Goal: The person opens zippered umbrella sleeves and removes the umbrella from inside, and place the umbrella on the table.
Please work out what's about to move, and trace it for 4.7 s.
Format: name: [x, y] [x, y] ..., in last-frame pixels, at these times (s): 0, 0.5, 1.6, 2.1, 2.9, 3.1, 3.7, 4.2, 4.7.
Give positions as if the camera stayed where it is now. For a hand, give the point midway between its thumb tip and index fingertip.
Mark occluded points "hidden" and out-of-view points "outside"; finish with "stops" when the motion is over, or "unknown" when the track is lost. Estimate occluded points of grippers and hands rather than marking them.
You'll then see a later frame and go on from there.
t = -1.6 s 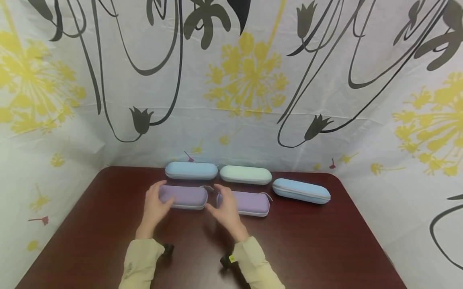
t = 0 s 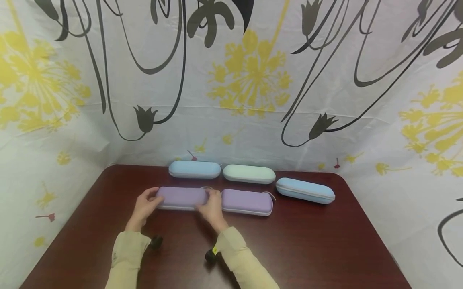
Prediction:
purple zippered umbrella case: [182, 198] [179, 204] [196, 224] [204, 231] [214, 240] stops
left hand: [164, 193] [162, 200] [175, 221] [183, 229] [193, 238] [195, 237] [198, 238] stops
right hand: [205, 199] [204, 204] [221, 224] [231, 233] [243, 241] [244, 242] [247, 230] [243, 231] [244, 232]

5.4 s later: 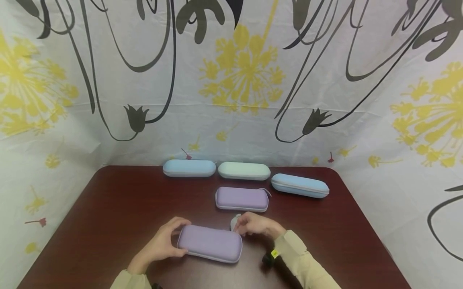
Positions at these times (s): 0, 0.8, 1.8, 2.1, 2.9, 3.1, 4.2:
left hand: [193, 238] [193, 239] [193, 241] [194, 241] [193, 242] [193, 244] [191, 256]
right hand: [240, 234] [241, 231] [251, 246] [251, 252] [249, 255] [248, 256] [243, 253]

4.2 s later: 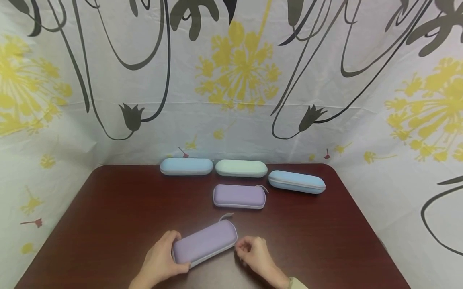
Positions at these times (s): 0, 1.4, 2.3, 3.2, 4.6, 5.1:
purple zippered umbrella case: [205, 243] [208, 247] [210, 247] [208, 251] stops
left hand: [189, 254] [201, 268] [207, 268] [213, 223] [209, 228] [207, 229]
right hand: [240, 249] [234, 246] [229, 254] [231, 252] [233, 253] [236, 256]

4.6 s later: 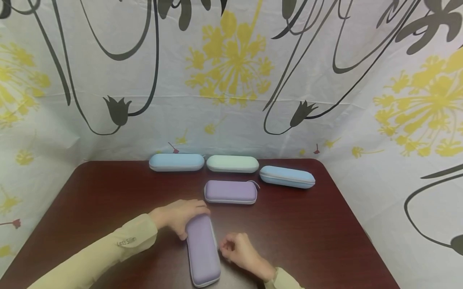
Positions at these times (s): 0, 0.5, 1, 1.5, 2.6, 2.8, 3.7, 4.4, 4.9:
purple zippered umbrella case: [203, 248] [204, 248] [206, 247] [207, 244] [207, 235] stops
left hand: [201, 225] [199, 226] [198, 227] [196, 228] [194, 233] [193, 233] [188, 236] stops
right hand: [226, 250] [228, 253] [236, 256] [243, 255] [245, 251] [245, 251] [232, 253] [217, 254] [204, 256]

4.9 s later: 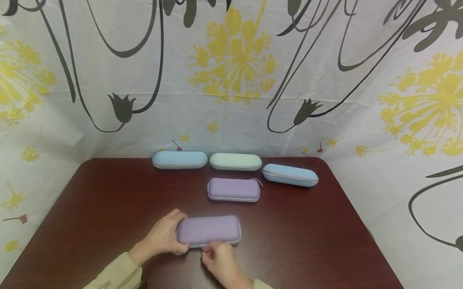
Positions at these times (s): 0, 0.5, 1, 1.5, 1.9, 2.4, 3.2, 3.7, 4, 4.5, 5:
purple zippered umbrella case: [208, 230] [209, 231] [207, 231] [208, 235] [209, 239] [208, 241] [207, 241] [207, 241] [207, 240] [205, 240] [197, 239]
left hand: [192, 233] [192, 233] [189, 232] [194, 219] [201, 212] [209, 210] [205, 215] [213, 232] [214, 232] [210, 232] [196, 232]
right hand: [208, 253] [211, 247] [231, 227] [232, 242] [228, 255] [223, 263] [231, 243] [231, 228] [230, 228] [227, 226] [216, 224]

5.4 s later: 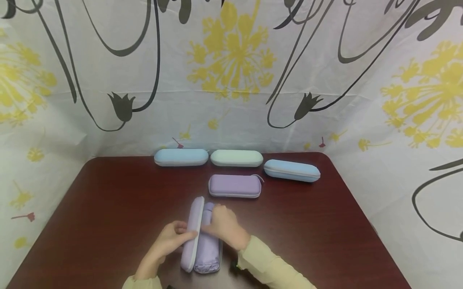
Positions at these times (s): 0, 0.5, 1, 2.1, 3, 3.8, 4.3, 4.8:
purple zippered umbrella case: [197, 235] [194, 234] [194, 233] [152, 233] [79, 234] [75, 236] stops
folded purple umbrella: [209, 238] [209, 236] [211, 234] [256, 232] [315, 241] [325, 244] stops
left hand: [195, 230] [193, 229] [194, 229] [143, 229] [73, 229] [74, 233] stops
right hand: [211, 225] [207, 222] [206, 217] [259, 214] [318, 221] [328, 224] stops

